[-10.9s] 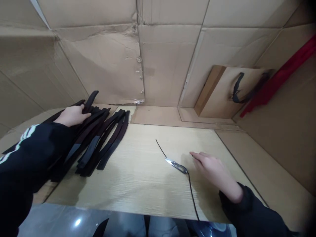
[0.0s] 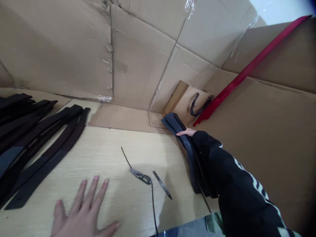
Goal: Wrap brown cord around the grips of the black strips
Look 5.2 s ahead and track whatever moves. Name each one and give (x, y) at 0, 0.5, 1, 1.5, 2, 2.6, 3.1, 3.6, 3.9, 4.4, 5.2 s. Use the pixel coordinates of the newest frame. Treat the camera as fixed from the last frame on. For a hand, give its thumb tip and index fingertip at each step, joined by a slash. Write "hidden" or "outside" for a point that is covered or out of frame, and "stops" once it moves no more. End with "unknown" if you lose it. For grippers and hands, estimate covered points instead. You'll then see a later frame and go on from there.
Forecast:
flat metal blade: (162, 185) (162, 185) (162, 185) (162, 185) (158, 178) (160, 181) (162, 185) stops
thread snips: (141, 176) (141, 176) (141, 176) (141, 176) (141, 176) (143, 175) (161, 166) (163, 167) (163, 167) (161, 167) (160, 169)
brown cord: (152, 188) (152, 188) (152, 188) (152, 188) (152, 188) (152, 188) (138, 191) (135, 194) (138, 192) (136, 192) (137, 189)
bundle of black strips: (189, 151) (183, 152) stops

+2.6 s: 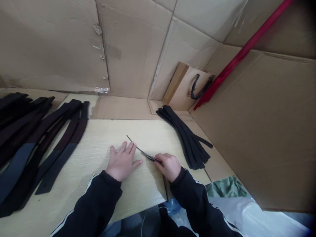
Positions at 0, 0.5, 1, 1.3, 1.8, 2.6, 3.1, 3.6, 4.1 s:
thread snips: (150, 157) (165, 149) (168, 150) (167, 150) stops
brown cord: (138, 149) (147, 170) (145, 174) (148, 171) (146, 171) (147, 169) (147, 167) (139, 182) (102, 194)
curved black strip: hidden hidden hidden hidden hidden (188, 132) (191, 130) (168, 114) (92, 107)
left hand: (142, 158)/(137, 145) (137, 151)/(133, 147) (140, 146)/(138, 142) (138, 139)/(137, 136) (140, 142)/(140, 140) (140, 142)/(141, 141) (139, 140)/(139, 140) (150, 152)/(147, 153) (119, 166)/(121, 171)
right hand: (152, 161)/(154, 159) (168, 152)/(169, 151) (170, 151)/(171, 150) (170, 152)/(171, 150) (169, 151)/(171, 149) (193, 145)/(196, 145) (199, 142)/(201, 140) (174, 162)/(175, 152) (126, 173)/(124, 150)

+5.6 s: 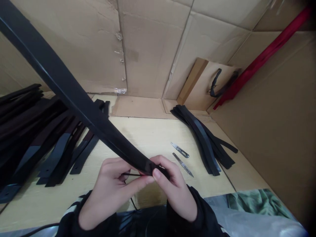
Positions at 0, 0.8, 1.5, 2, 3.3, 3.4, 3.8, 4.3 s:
brown cord: (131, 175) (134, 176) (136, 177) (140, 190) hidden hidden hidden hidden
curved black strip: (101, 125) (96, 168) (124, 134) (135, 125) (188, 125) (179, 125) (181, 128) (181, 130)
left hand: (147, 177)/(153, 176) (155, 197)/(157, 182) (153, 180)/(153, 180) (149, 176)/(145, 176) (161, 171)/(170, 172) (161, 170)/(171, 168) (162, 168)/(171, 162) (161, 168)/(171, 162)
right hand: (151, 169)/(146, 170) (154, 182)/(141, 179) (158, 168)/(151, 193) (155, 163)/(159, 195) (161, 158)/(157, 164) (162, 159)/(157, 161) (173, 162)/(161, 153) (172, 160)/(158, 155)

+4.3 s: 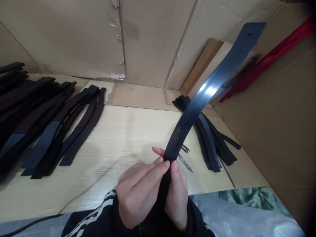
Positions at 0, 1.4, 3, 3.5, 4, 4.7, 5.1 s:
brown cord: hidden (167, 181) (141, 173) (138, 169) (133, 160) (124, 147) (124, 154)
curved black strip: (187, 123) (177, 132) (159, 128) (143, 134) (124, 127) (133, 113) (135, 111)
left hand: (160, 168)/(173, 163) (156, 183)/(164, 196) (155, 176)/(153, 187) (153, 172)/(148, 155) (149, 170)/(153, 160) (141, 144)/(128, 153) (138, 153)/(141, 155)
right hand: (173, 158)/(156, 151) (173, 164)/(160, 178) (163, 170)/(144, 158) (159, 166)/(140, 143) (157, 157)/(125, 144) (150, 153)/(149, 135) (152, 154)/(151, 139)

